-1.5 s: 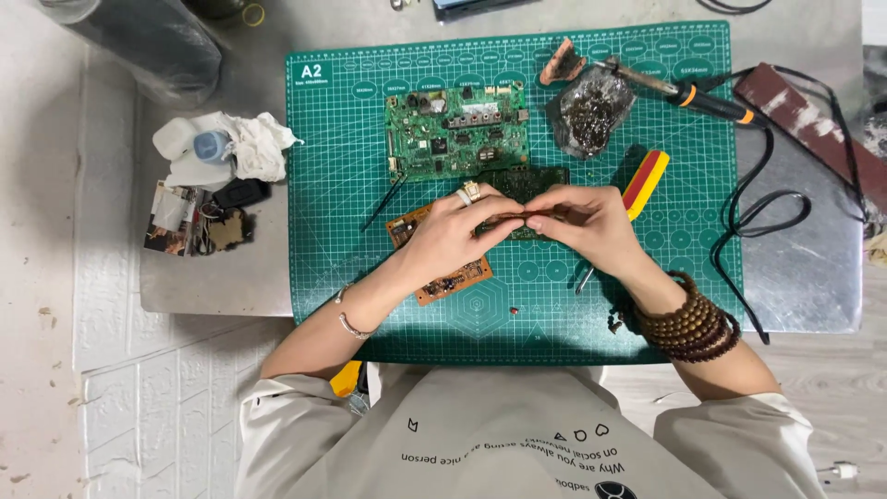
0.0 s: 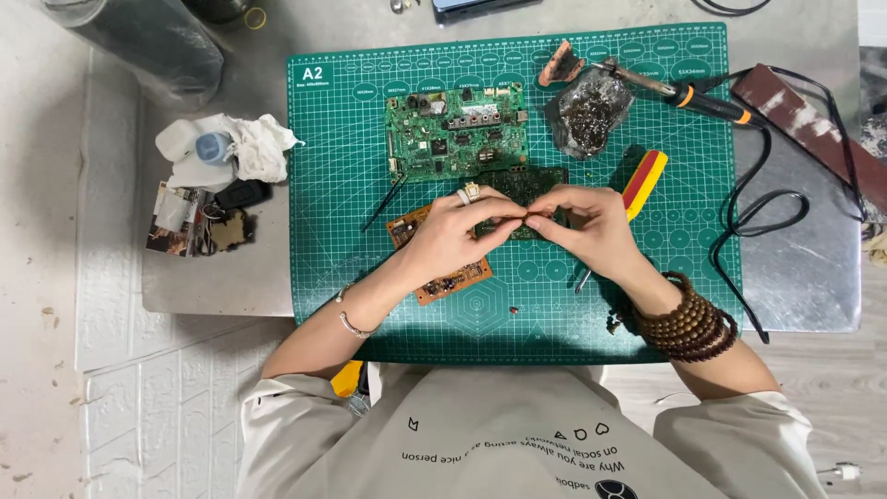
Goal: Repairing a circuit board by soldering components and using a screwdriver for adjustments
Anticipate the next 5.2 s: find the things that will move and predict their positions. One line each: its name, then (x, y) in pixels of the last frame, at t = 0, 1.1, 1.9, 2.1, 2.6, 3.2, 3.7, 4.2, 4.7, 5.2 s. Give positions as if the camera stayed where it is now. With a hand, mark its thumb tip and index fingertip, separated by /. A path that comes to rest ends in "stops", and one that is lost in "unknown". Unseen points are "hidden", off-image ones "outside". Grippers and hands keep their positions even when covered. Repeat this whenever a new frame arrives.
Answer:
left hand: (513, 221)/(526, 214) (518, 225)/(528, 219) (520, 223)/(519, 241) (519, 223)/(519, 240) (514, 222)/(522, 217) (517, 227)/(524, 220) (517, 221)/(526, 224) (517, 224)/(522, 214) stops

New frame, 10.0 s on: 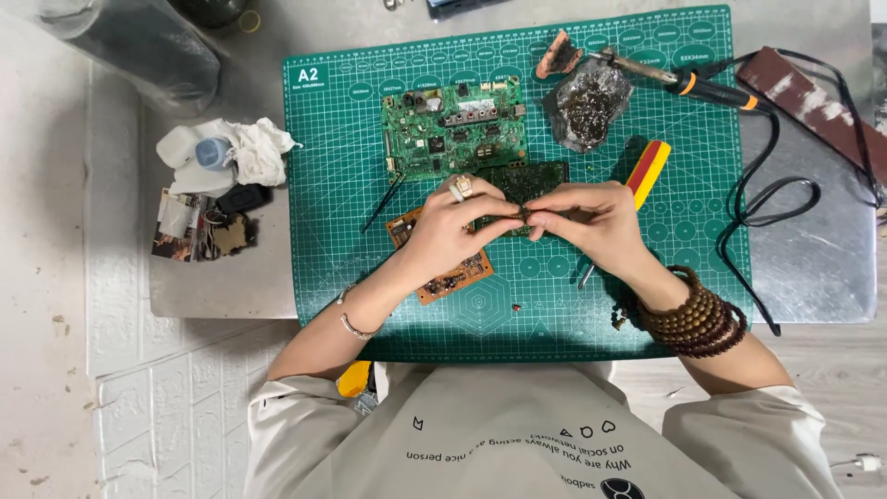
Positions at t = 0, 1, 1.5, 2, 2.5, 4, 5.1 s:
small copper wire coil: (524, 213) (524, 212) (524, 211) (522, 213) (524, 213) (520, 207) (489, 179)
left hand: (514, 219)/(514, 213) (515, 221)/(520, 212) (515, 223)/(523, 212) (514, 219)/(523, 214) (510, 215)/(515, 214) (509, 210)/(516, 204) (472, 185)/(494, 170)
right hand: (532, 219)/(525, 207) (530, 218)/(523, 208) (529, 219)/(523, 208) (529, 219)/(523, 208) (532, 216)/(527, 206) (539, 196)/(529, 197) (647, 175)/(652, 162)

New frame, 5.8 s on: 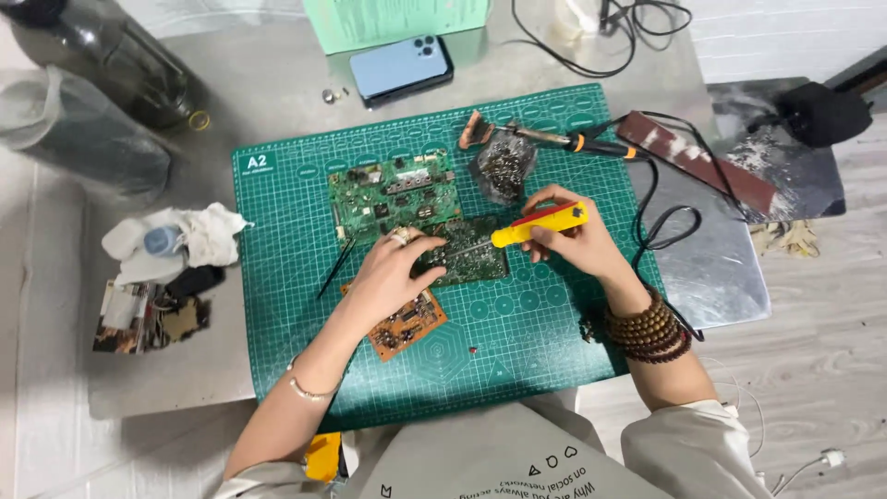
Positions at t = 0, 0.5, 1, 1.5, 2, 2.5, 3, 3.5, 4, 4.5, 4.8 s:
yellow and red screwdriver: (524, 230) (616, 175) (555, 207) (556, 214) (556, 214) (548, 217) (530, 232) (513, 235) (484, 245) (503, 234) (494, 242)
small copper wire coil: hidden hidden hidden (433, 233) (425, 226) (433, 233) (437, 235) (434, 242) (448, 251) (428, 241) (444, 247)
left hand: (441, 270)/(442, 248) (444, 268)/(444, 239) (444, 265)/(446, 237) (427, 241)/(436, 223) (419, 233)/(427, 215) (430, 240)/(430, 226) (433, 244)/(434, 232) (437, 248)/(436, 235) (447, 260)/(446, 238) (427, 249)/(429, 235) (442, 257)/(444, 244)
right hand: (532, 230)/(529, 211) (646, 158)/(628, 158) (576, 218)/(579, 201) (614, 141)/(608, 147) (607, 154)/(608, 137) (545, 226)/(541, 203) (529, 238)/(526, 219) (511, 244)/(508, 221) (483, 253)/(479, 229) (503, 242)/(502, 218) (495, 252)/(493, 229)

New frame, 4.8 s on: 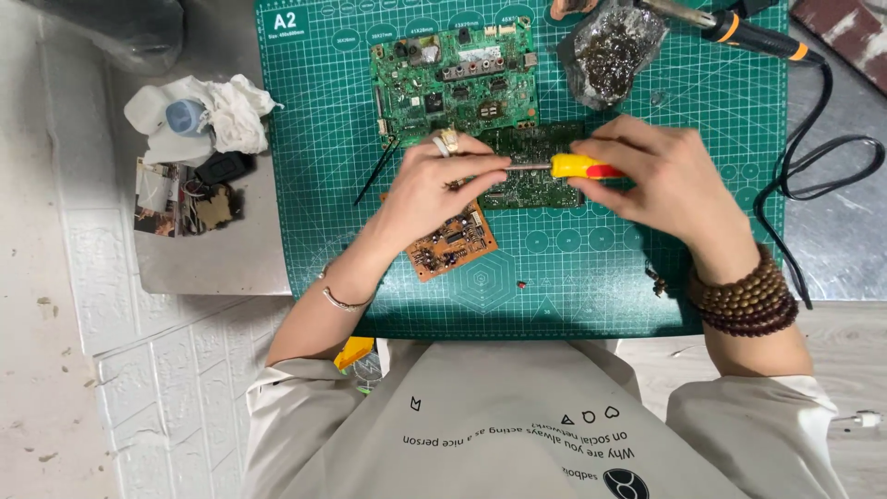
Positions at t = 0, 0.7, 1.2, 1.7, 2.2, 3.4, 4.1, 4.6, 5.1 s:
yellow and red screwdriver: (571, 166) (557, 174) (545, 186) (543, 191) (548, 197) (548, 202) (550, 207) (550, 195) (564, 198)
small copper wire coil: (507, 168) (516, 175) (520, 188) (518, 192) (525, 199) (527, 202) (524, 199) (501, 182) (507, 180)
left hand: (502, 180)/(508, 164) (507, 184)/(512, 176) (512, 195)/(518, 192) (511, 198)/(519, 181) (514, 207)/(519, 196) (524, 209)/(532, 196) (519, 209)/(528, 195) (499, 186)/(503, 185) (500, 188)/(515, 172)
right hand: (572, 182)/(575, 151) (564, 186)/(562, 166) (553, 200)/(550, 181) (552, 213)/(549, 192) (559, 214)/(552, 200) (539, 215)/(538, 193) (532, 204)/(540, 202) (544, 193)/(551, 198) (544, 193)/(553, 201)

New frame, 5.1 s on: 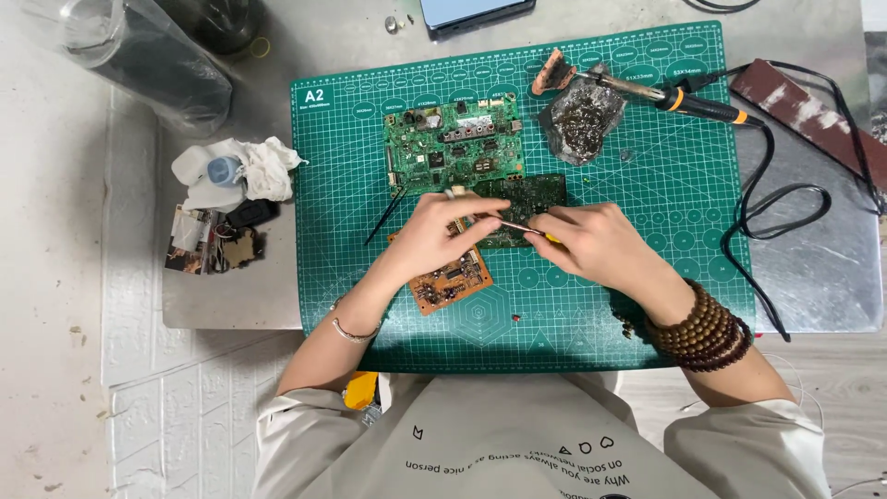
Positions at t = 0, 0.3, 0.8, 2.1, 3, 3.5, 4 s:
yellow and red screwdriver: (550, 237) (554, 237) (548, 242) (542, 249) (555, 271) (536, 247) (537, 252)
small copper wire coil: (499, 219) (485, 212) (508, 231) (518, 245) stops
left hand: (494, 226)/(506, 213) (480, 215)/(490, 207) (499, 235)/(507, 230) (505, 246)/(513, 244) (509, 257)/(517, 259) (510, 245)/(514, 242) (513, 251)/(519, 247)
right hand: (531, 230)/(540, 238) (534, 229)/(538, 233) (529, 237)/(533, 246) (530, 244)/(532, 264) (532, 254)/(547, 285) (532, 246)/(541, 267) (534, 254)/(547, 278)

